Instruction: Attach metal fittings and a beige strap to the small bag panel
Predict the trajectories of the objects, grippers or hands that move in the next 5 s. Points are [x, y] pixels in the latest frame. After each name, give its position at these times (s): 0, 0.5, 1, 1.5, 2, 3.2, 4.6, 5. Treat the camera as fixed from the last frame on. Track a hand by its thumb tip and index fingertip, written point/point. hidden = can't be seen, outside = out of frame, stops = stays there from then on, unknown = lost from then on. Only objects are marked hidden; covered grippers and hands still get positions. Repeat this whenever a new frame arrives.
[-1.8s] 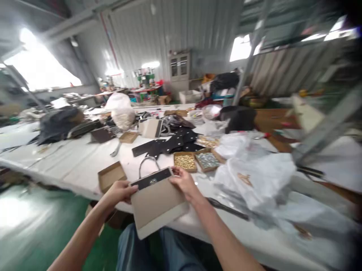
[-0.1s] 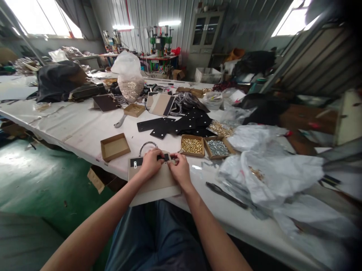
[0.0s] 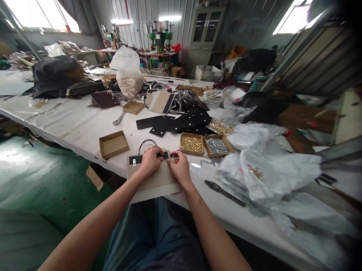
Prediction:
small metal backing plate: [196, 165] [196, 165] [194, 171] [182, 160] hidden hidden [159, 159] [159, 158]
left hand: [160, 158]/[162, 156] [159, 159]/[161, 157] [158, 160]/[158, 158] [155, 160]/[156, 158] [155, 160]/[155, 156] [156, 162]/[158, 157] stops
right hand: [169, 159]/[171, 154] [198, 174]/[202, 170] [197, 175]/[197, 171] [180, 163]/[179, 161] [157, 162]/[154, 156] [157, 162]/[155, 157] [153, 160]/[157, 156] [154, 161]/[155, 156]

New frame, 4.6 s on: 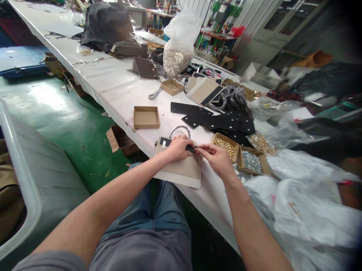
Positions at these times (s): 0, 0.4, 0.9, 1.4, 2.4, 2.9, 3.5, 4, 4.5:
black pliers: hidden hidden hidden hidden [235, 194] [232, 157] [192, 137] stops
left hand: [190, 153]/[193, 147] [190, 153]/[193, 147] [190, 153]/[191, 146] [189, 153]/[191, 146] [188, 149]/[190, 143] [188, 148]/[190, 143] [188, 147]/[188, 142] [192, 145]/[187, 141] [189, 146]/[188, 142]
right hand: [197, 149]/[197, 147] [193, 150]/[193, 146] [194, 149]/[193, 146] [195, 150]/[194, 145] [224, 192]/[234, 195] [242, 146]/[235, 154] [200, 126]/[196, 142] unknown

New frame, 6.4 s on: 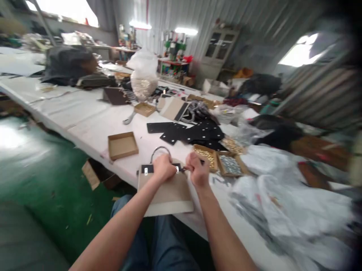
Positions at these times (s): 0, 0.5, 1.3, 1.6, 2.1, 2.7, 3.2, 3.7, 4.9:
beige bag panel with ring handle: [165, 190] [161, 188] [160, 190] [160, 190] [159, 189] [158, 192] [159, 196] [163, 204] [174, 204]
black pliers: [193, 166] [188, 166] [180, 167] [171, 176] [167, 165] [171, 157] [184, 163] [193, 174] [194, 175]
small metal backing plate: [177, 169] hidden hidden hidden hidden hidden [173, 177] [178, 181] [185, 179]
left hand: [170, 169]/[169, 163] [167, 170]/[167, 164] [167, 171]/[166, 165] [167, 170]/[165, 166] [166, 171]/[165, 166] [163, 173]/[163, 167] [169, 167]/[166, 157] [174, 167]/[171, 166] [181, 175]/[180, 175]

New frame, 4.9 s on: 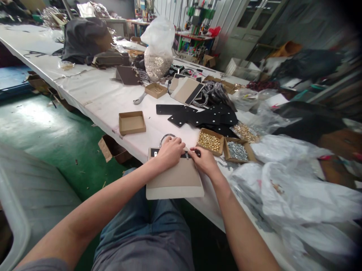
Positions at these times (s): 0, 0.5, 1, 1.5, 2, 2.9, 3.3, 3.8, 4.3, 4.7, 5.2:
beige bag panel with ring handle: [174, 173] [175, 174] [173, 173] [170, 171] [168, 170] stops
black pliers: [197, 153] [197, 155] [199, 153] [203, 153] [199, 150] [192, 144] [190, 144] [192, 145] [200, 152] [198, 153] [197, 151]
left hand: [184, 150]/[183, 150] [185, 158]/[184, 159] [190, 173]/[186, 159] [189, 179]/[184, 158] [186, 179]/[182, 158] [184, 179]/[180, 160] [179, 166]/[181, 161] stops
right hand: [190, 151]/[190, 151] [189, 151]/[190, 152] [189, 149]/[191, 151] [204, 128]/[202, 147] [191, 128]/[192, 145] [184, 115]/[190, 129] [177, 122]/[182, 129] [182, 119]/[189, 135] [197, 129]/[197, 146] [192, 129]/[193, 147] [187, 129]/[190, 145]

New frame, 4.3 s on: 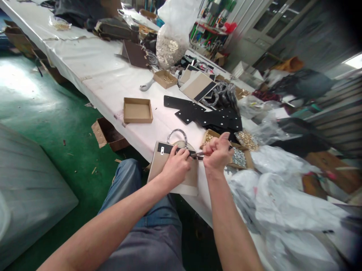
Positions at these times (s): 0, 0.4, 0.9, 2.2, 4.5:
beige bag panel with ring handle: [174, 169] [174, 169] [174, 168] [181, 174] [177, 161]
black pliers: [210, 153] [209, 154] [207, 151] [223, 187] [223, 187]
left hand: [190, 164]/[192, 161] [191, 165]/[191, 163] [190, 164]/[191, 161] [176, 156]/[172, 140] [141, 164]/[140, 165]
right hand: [228, 131]/[219, 149] [224, 131]/[216, 150] [214, 129]/[210, 147] [200, 158]/[198, 148] [142, 177]/[144, 175]

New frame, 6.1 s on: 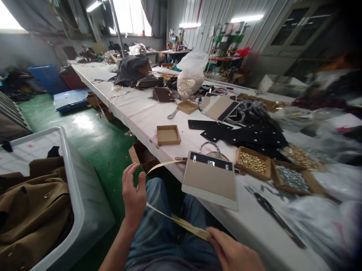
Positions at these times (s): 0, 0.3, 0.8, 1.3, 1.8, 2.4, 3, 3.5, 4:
beige strap: [167, 216] [137, 226] [140, 197] [157, 216] [161, 212] [165, 247] [162, 222] [157, 214] [157, 195]
left hand: [145, 173]/[141, 165] [186, 228]/[185, 207] [142, 201]/[140, 199] [155, 197]/[180, 223] [154, 207]/[171, 204] [193, 206]/[188, 205] [199, 198]/[200, 190] [200, 195]/[196, 211] [208, 191]/[201, 199]
right hand: [213, 238]/[205, 232] [187, 216]/[182, 216] [213, 241]/[205, 233] [215, 207]/[211, 201] [199, 203]/[196, 201] [189, 206]/[188, 195] [202, 197]/[194, 200] [213, 195]/[220, 188] [218, 185]/[218, 177]

